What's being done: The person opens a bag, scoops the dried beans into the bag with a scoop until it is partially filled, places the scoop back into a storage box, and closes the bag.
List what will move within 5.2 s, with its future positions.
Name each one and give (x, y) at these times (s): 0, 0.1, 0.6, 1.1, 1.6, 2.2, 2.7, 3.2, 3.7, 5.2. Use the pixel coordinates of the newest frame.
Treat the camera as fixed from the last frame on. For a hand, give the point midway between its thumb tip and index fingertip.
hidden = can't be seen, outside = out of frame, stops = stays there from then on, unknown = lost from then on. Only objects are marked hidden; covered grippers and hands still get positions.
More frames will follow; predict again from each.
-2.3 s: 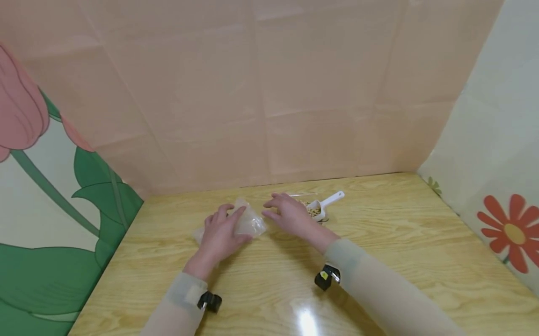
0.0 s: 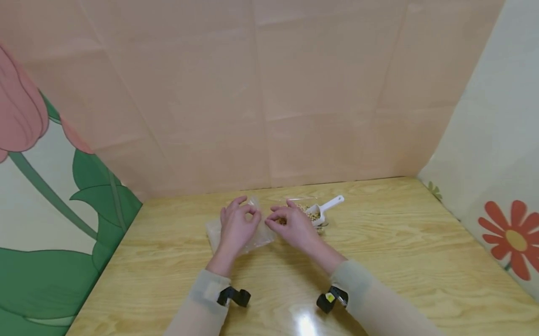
translucent plastic zip bag: (248, 231) (248, 230) (250, 231) (251, 228) stops
left hand: (268, 216) (268, 215) (273, 217) (272, 217) (274, 217) (273, 218) (267, 217) (259, 214) (248, 215) (255, 214)
right hand: (276, 221) (276, 219) (276, 215) (277, 219) (276, 217) (278, 219) (283, 217) (290, 215) (292, 215) (283, 216)

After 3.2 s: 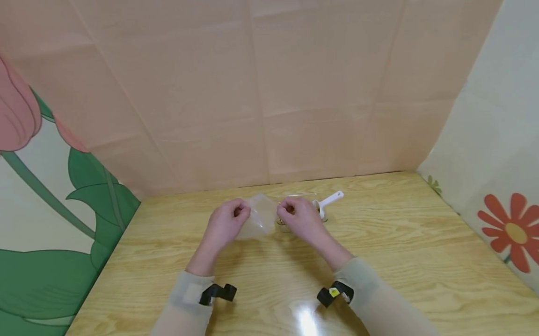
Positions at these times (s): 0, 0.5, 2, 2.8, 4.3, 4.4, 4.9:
left hand: (258, 212) (247, 213) (254, 212) stops
right hand: (289, 212) (291, 212) (282, 212) (305, 199) (337, 203) stops

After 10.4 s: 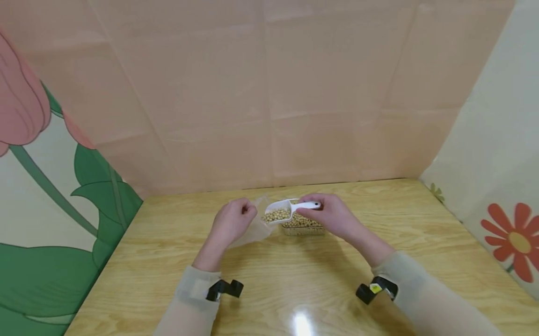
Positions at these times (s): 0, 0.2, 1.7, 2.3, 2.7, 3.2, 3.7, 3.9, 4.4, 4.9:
white plastic scoop: (288, 209) (288, 208) (304, 202) (321, 200) (326, 205) (325, 210) (317, 213) (315, 213) stops
right hand: (307, 209) (306, 208) (323, 204) (343, 200) (346, 205) (343, 209) (333, 214) stops

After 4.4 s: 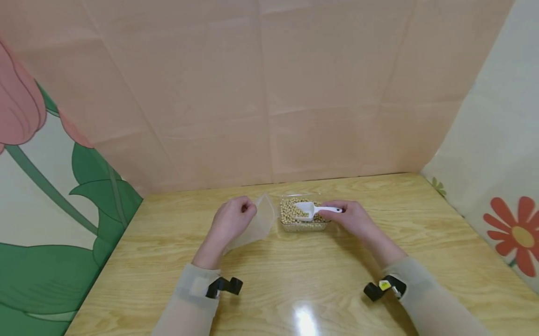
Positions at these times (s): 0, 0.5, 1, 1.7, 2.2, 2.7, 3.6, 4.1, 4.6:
white plastic scoop: (312, 210) (312, 209) (313, 205) (315, 197) (306, 197) (295, 202) (292, 205) stops
right hand: (329, 210) (331, 209) (332, 207) (336, 200) (328, 200) (317, 203) (311, 205) (308, 205) (307, 205)

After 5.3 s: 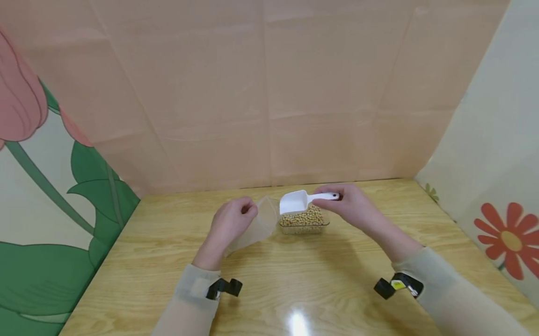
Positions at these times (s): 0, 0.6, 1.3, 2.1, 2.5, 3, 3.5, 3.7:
white plastic scoop: (304, 200) (329, 201) (332, 200) (322, 205) (319, 208) (315, 210) stops
right hand: (324, 200) (347, 203) (348, 199) (337, 204) (335, 206) (331, 210) stops

